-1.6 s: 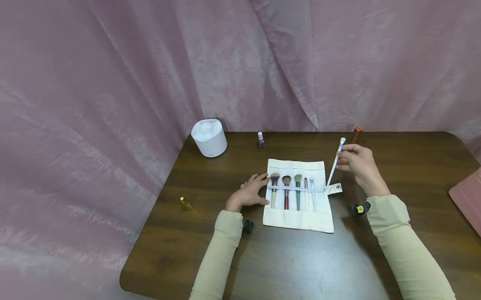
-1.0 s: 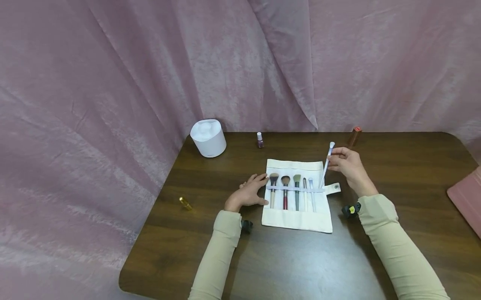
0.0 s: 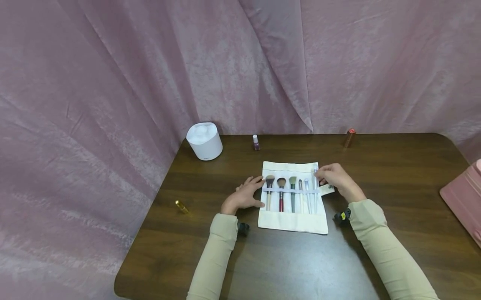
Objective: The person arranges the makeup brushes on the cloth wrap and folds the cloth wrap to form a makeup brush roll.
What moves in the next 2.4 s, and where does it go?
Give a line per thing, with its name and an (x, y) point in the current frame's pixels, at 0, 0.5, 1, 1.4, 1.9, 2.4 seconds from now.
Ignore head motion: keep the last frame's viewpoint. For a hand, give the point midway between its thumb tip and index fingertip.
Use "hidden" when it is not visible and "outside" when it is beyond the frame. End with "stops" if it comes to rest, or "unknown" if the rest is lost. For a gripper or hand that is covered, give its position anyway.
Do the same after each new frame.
right hand: (311, 175) (312, 180) (310, 186) (312, 189) (312, 187) (302, 181)

